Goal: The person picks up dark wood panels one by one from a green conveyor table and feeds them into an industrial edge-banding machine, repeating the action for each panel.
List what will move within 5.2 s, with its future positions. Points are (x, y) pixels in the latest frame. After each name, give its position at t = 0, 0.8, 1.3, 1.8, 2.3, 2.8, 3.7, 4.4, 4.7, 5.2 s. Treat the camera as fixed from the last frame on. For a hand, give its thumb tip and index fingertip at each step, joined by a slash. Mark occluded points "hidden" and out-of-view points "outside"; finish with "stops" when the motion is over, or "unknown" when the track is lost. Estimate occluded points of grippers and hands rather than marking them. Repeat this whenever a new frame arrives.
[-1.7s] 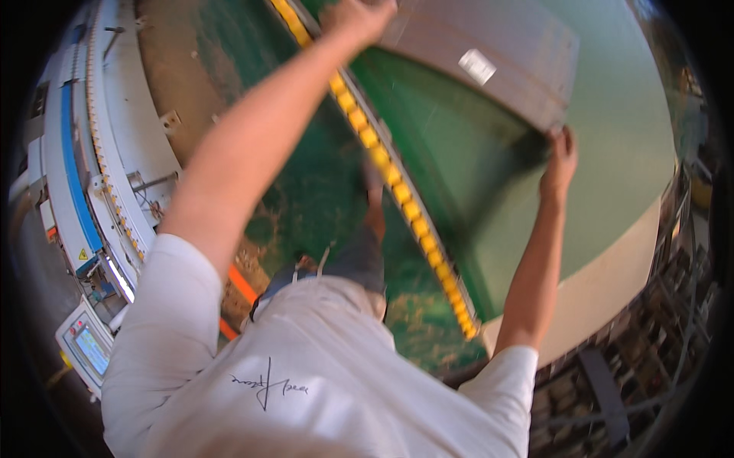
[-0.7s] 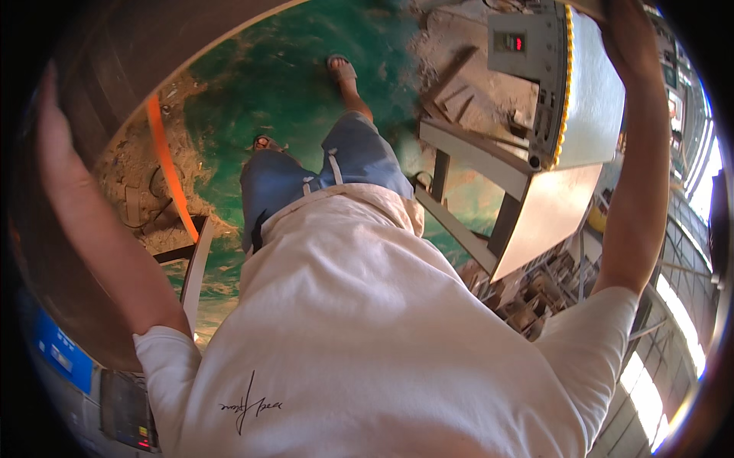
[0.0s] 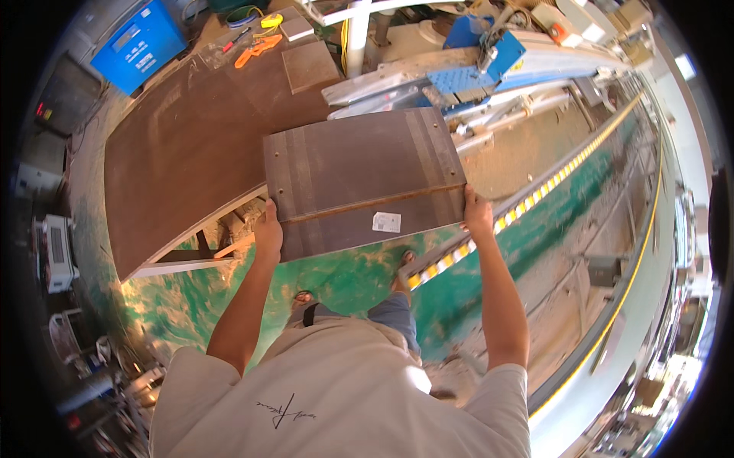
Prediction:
dark wood panel with one groove: (365, 183) (432, 146) (469, 138) (586, 99) stops
small plain dark wood panel: hidden hidden hidden (532, 436) (532, 436) outside (478, 275) (406, 147) (435, 137) (474, 130)
left hand: (267, 199)/(278, 215) (366, 167)/(366, 175) (409, 141)/(409, 153) (446, 132)/(446, 141) (483, 393)/(477, 390) (463, 427)/(461, 421) (410, 259)/(410, 261) (340, 174)/(345, 182) (360, 166)/(363, 174) (412, 139)/(408, 152)
right hand: (469, 185)/(463, 203) (503, 130)/(499, 144) (546, 162)/(547, 163) (466, 451)/(463, 448) outside outside (524, 328)/(514, 329) (474, 149)/(468, 158) (487, 144)/(481, 154) (522, 138)/(515, 142)

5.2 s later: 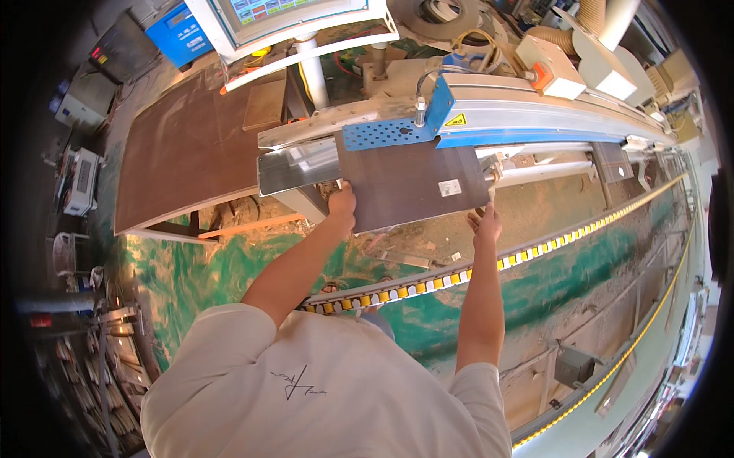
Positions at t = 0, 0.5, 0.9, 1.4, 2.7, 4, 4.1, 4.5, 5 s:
small plain dark wood panel: (413, 183) (464, 180) (464, 180) (464, 180) (464, 180) hidden hidden hidden hidden
dark wood panel with one groove: outside outside outside outside (295, 242) (428, 206) (432, 207) (486, 254) (486, 254)
grooved dark wood panel with holes: hidden (597, 388) (597, 388) (597, 388) (597, 388) (597, 388) (597, 388) (597, 388) outside
left hand: (346, 181)/(347, 192) (384, 145)/(393, 146) (385, 373)/(388, 367) (358, 389)/(357, 383) (242, 237)/(256, 246) (364, 199)/(368, 199) (368, 201)/(369, 196) (392, 249)/(400, 252) (346, 407)/(344, 401)
right hand: (488, 201)/(481, 204) outside outside outside (388, 271)/(394, 262) (430, 376)/(436, 368) (421, 395)/(427, 388) outside outside

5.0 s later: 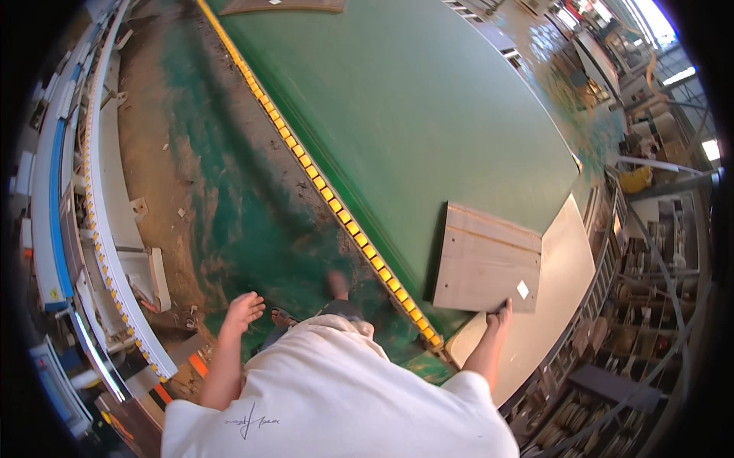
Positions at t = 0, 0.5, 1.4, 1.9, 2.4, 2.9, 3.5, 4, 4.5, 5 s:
grooved dark wood panel with holes: (489, 260) (430, 196) (125, 366) (103, 352) (93, 313) (91, 292) (70, 232) stops
dark wood panel with notched edge: (284, 5) (284, 5) (284, 5) (284, 5) (284, 5) (284, 5) (284, 5) (487, 231) (337, 194) (128, 399)
left hand: (252, 292)/(255, 293) (289, 224)/(303, 230) (161, 408)/(167, 403) (147, 396)/(154, 391) (126, 362)/(133, 359) (117, 332)/(117, 329) (234, 282)/(237, 281) (336, 236)/(334, 233) (245, 219)/(255, 220) (179, 409)/(190, 401)
right hand: (511, 295)/(504, 291) (458, 254)/(457, 240) (113, 312)/(116, 303) (108, 306)/(102, 282) (93, 265)/(92, 247) (246, 223)/(251, 215) (508, 273)/(502, 279) (536, 277)/(532, 273) (451, 235)/(451, 214) (149, 289)/(150, 290)

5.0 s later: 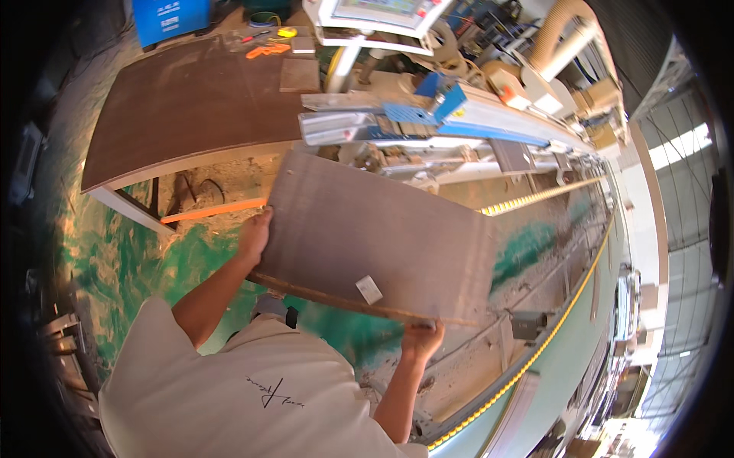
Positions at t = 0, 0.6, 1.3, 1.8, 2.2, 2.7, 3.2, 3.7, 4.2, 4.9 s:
dark wood panel with notched edge: (373, 238) (346, 135) (433, 124) (422, 138) (431, 150) (510, 311) stops
long grooved dark wood panel: (510, 414) (510, 414) (510, 414) (510, 414) (510, 414) (510, 414) outside outside (354, 310) (291, 142)
left hand: (270, 212)/(270, 227) (224, 173)/(223, 183) (256, 167)/(256, 175) (317, 153)/(317, 163) (345, 155)/(346, 152) (372, 380)/(371, 374) outside outside/(374, 448) (258, 221)/(251, 235) (189, 187)/(191, 198)
right hand: (440, 320)/(433, 309) (409, 187)/(407, 193) (439, 172)/(443, 183) (449, 252)/(449, 251) (385, 444)/(380, 442) outside outside outside (413, 422)/(410, 413) (398, 179)/(403, 180)

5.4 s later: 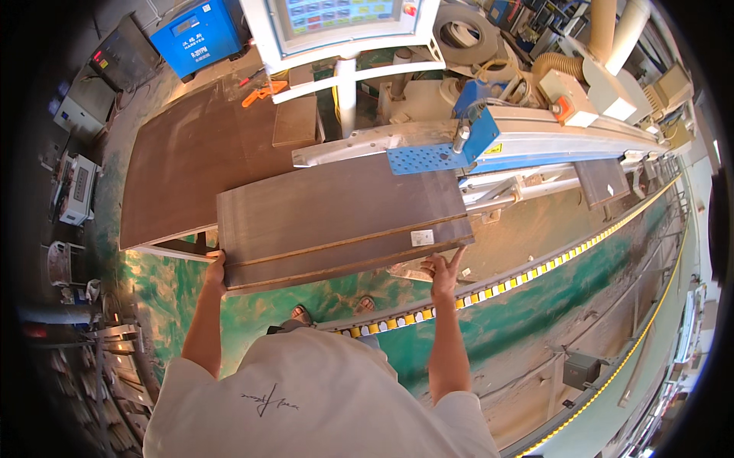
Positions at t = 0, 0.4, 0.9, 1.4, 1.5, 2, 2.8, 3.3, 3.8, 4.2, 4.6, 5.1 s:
long grooved dark wood panel: (346, 220) (388, 218) (406, 212) (560, 199) stops
long grooved dark wood panel: outside outside outside outside outside outside outside outside (316, 372) (285, 253) (320, 220) (358, 216)
left hand: (223, 249)/(231, 253) (264, 236)/(272, 240) (324, 220)/(335, 226) (344, 206)/(354, 207) (310, 228)/(317, 230) (290, 441)/(299, 435) outside outside (211, 284)/(215, 289) (176, 252)/(187, 257) (209, 245)/(215, 249) (235, 242)/(241, 246)
right hand: (437, 257)/(463, 247) (481, 241)/(500, 235) (430, 409)/(435, 403) outside outside outside outside outside outside (360, 312)/(361, 302) (402, 250)/(432, 250) (440, 246)/(465, 241)

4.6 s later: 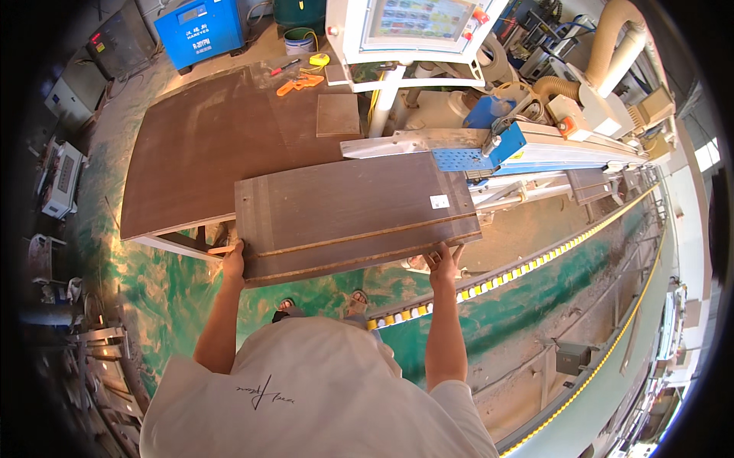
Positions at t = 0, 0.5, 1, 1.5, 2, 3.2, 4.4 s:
long grooved dark wood panel: (358, 218) (403, 213) (428, 205) (459, 206) (551, 180) stops
long plain dark wood panel: (582, 410) (582, 410) (582, 410) (582, 410) (582, 410) outside (321, 227)
left hand: (239, 240)/(240, 245) (271, 237)/(275, 242) (328, 227)/(332, 237) (236, 287)/(238, 292) (271, 263)/(265, 267) (303, 454)/(300, 446) (217, 237)/(224, 239)
right hand: (442, 244)/(462, 245) (472, 242)/(487, 238) (438, 250)/(436, 249) (439, 237)/(433, 240) (357, 384)/(357, 381) outside (428, 256)/(430, 253)

